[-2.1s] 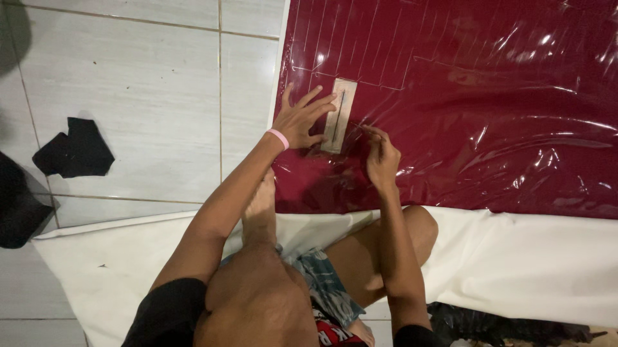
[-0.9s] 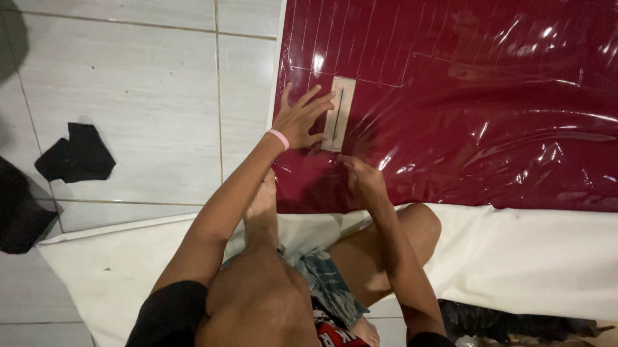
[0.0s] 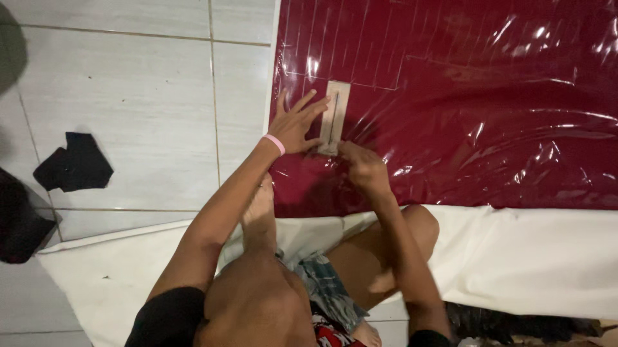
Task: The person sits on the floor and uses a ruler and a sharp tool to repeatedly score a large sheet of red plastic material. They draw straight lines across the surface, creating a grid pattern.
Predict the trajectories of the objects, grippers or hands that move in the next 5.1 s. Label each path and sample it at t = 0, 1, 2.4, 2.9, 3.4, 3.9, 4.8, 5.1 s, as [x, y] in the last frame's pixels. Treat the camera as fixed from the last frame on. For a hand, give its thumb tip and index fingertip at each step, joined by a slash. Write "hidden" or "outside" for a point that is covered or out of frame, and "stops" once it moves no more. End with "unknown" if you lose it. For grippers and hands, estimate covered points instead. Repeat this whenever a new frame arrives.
small beige slotted ruler template: [334, 118] [356, 119] [356, 119] [357, 119] [360, 119] [380, 122] stops
thin pointed scoring tool: [338, 145] [377, 127] [365, 147] [370, 153] [368, 150] [403, 136] [409, 117] [404, 98]
left hand: [323, 145]/[330, 103] [345, 146]/[354, 110] [346, 145]/[358, 117] [347, 146]/[360, 117] [351, 147]/[361, 108] [372, 148]/[384, 123] stops
right hand: [356, 159]/[343, 144] [391, 137]/[386, 128] [373, 155]/[367, 142] [382, 160]/[371, 151] [380, 164]/[371, 148] [415, 149]/[410, 138] [417, 129]/[411, 119] [415, 110]/[407, 102]

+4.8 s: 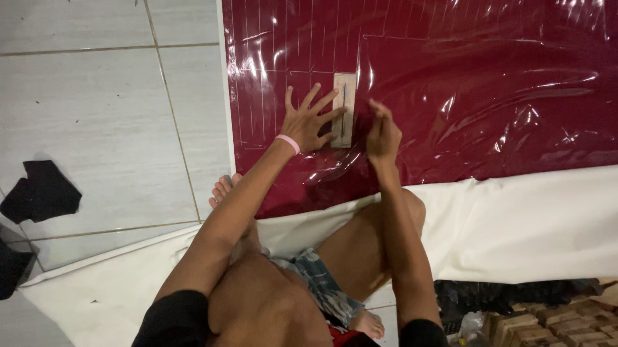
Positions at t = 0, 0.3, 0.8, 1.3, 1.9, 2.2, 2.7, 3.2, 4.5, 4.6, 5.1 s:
small beige slotted ruler template: [343, 110] [343, 109] [344, 110] [343, 107] [374, 78] [379, 77] [379, 77] [379, 72] stops
thin pointed scoring tool: [368, 100] [360, 81] [354, 149] [369, 123] [415, 185] hidden hidden hidden hidden hidden hidden
left hand: [336, 138]/[346, 109] [336, 138]/[345, 109] [336, 137]/[344, 109] [338, 136]/[344, 101] [364, 108]/[372, 59] [330, 132]/[336, 97] [324, 135]/[327, 109] [335, 113]/[335, 89] [366, 75]/[375, 61] [370, 79]/[374, 61] [375, 101]/[387, 54]
right hand: [377, 112]/[371, 102] [373, 93]/[366, 85] [363, 155]/[355, 146] [373, 134]/[365, 122] [430, 204]/[422, 192] [517, 205]/[507, 206] [404, 105]/[414, 68] [385, 109]/[396, 65] [383, 99]/[393, 58] [383, 100]/[394, 59] [443, 41]/[432, 41]

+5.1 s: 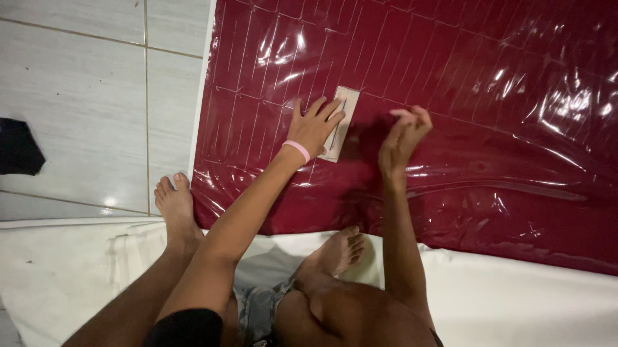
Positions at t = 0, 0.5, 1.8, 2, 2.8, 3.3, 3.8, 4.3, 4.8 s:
small beige slotted ruler template: [339, 124] [339, 124] [339, 124] [339, 124] [365, 130] stops
thin pointed scoring tool: hidden [364, 100] [353, 117] [359, 124] [383, 150] [387, 149] [392, 136] [373, 151] [374, 167]
left hand: [323, 153]/[342, 114] [323, 153]/[346, 112] [323, 154]/[340, 106] [324, 155]/[340, 106] [351, 163]/[369, 118] [350, 164]/[369, 122] [351, 163]/[368, 124] [352, 162]/[367, 121] [350, 161]/[364, 119]
right hand: [396, 115]/[390, 112] [372, 114]/[364, 108] [360, 138]/[352, 124] [350, 159]/[335, 145] [402, 156]/[394, 151] [406, 156]/[397, 150] [407, 143]/[400, 134] [382, 162]/[375, 150] [382, 173]/[373, 167]

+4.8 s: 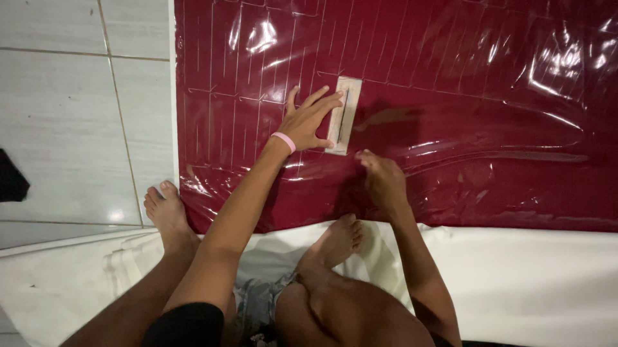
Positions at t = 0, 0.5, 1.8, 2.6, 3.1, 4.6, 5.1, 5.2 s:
small beige slotted ruler template: [344, 116] [344, 116] [370, 119] [372, 118] [374, 120] [396, 123] stops
thin pointed scoring tool: [356, 154] [340, 155] [397, 101] [383, 155] [376, 156] [423, 95] [390, 164] [388, 162]
left hand: [332, 150]/[341, 104] [334, 152]/[341, 98] [358, 154]/[368, 112] [360, 153]/[367, 109] [362, 155]/[374, 108] [382, 158]/[394, 114] stops
right hand: [365, 160]/[356, 154] [348, 159]/[343, 154] [409, 114]/[405, 106] [393, 164]/[385, 152] [389, 159]/[382, 154] [432, 108]/[426, 98] [404, 171]/[400, 166] [400, 175]/[394, 167]

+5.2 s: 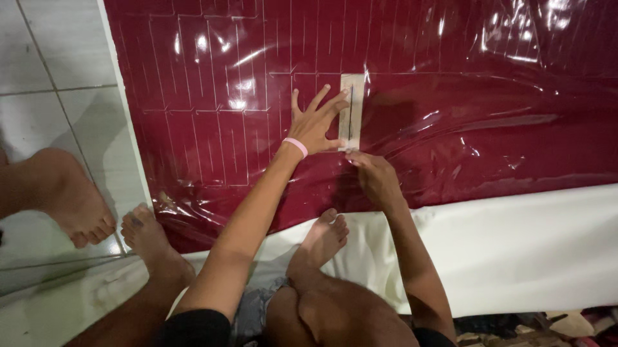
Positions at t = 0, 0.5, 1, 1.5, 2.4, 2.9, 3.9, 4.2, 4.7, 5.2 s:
small beige slotted ruler template: [351, 112] [351, 111] [380, 108] [381, 107] [381, 112] [381, 112] [379, 111] [380, 110] [401, 110] [404, 108]
thin pointed scoring tool: [346, 153] [356, 108] [401, 125] [419, 124] [418, 104] [418, 94] [397, 151] [390, 99] [408, 136] [411, 138]
left hand: [342, 150]/[347, 105] [345, 149]/[345, 97] [369, 146]/[378, 97] [371, 146]/[377, 98] [372, 148]/[377, 100] [374, 145]/[376, 100] [372, 146]/[374, 101] [373, 146]/[374, 97] [393, 146]/[397, 99] [395, 145]/[402, 102]
right hand: [360, 165]/[352, 158] [364, 127]/[357, 118] [421, 137]/[411, 128] [427, 140]/[423, 130] [410, 166]/[436, 150] [426, 112]/[420, 103] [408, 159]/[401, 150] [400, 133]/[394, 111] [423, 148]/[418, 140] [425, 151]/[421, 143]

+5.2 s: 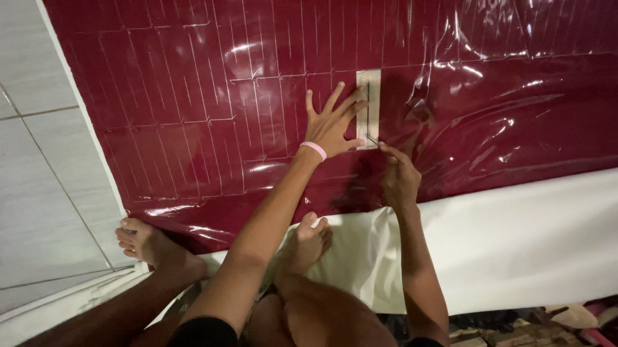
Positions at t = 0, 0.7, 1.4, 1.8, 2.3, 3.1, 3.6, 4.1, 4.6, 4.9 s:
small beige slotted ruler template: [368, 109] [368, 109] [370, 109] [371, 108] [371, 111] [399, 106] stops
thin pointed scoring tool: [376, 142] [389, 135] [398, 101] [389, 102] [395, 150] [417, 127] [432, 127] [430, 107] [417, 92] [429, 84]
left hand: [363, 148]/[366, 102] [364, 148]/[366, 102] [366, 147]/[365, 104] [366, 147]/[365, 102] [365, 148]/[365, 103] [393, 145]/[396, 97] stops
right hand: [390, 154]/[386, 146] [406, 146]/[399, 137] [410, 114]/[405, 103] [397, 123]/[394, 106] [401, 162]/[395, 150] [436, 142]/[429, 133] [452, 142]/[444, 134] [446, 120]/[441, 109] [427, 101]/[422, 91] [438, 95]/[432, 85]

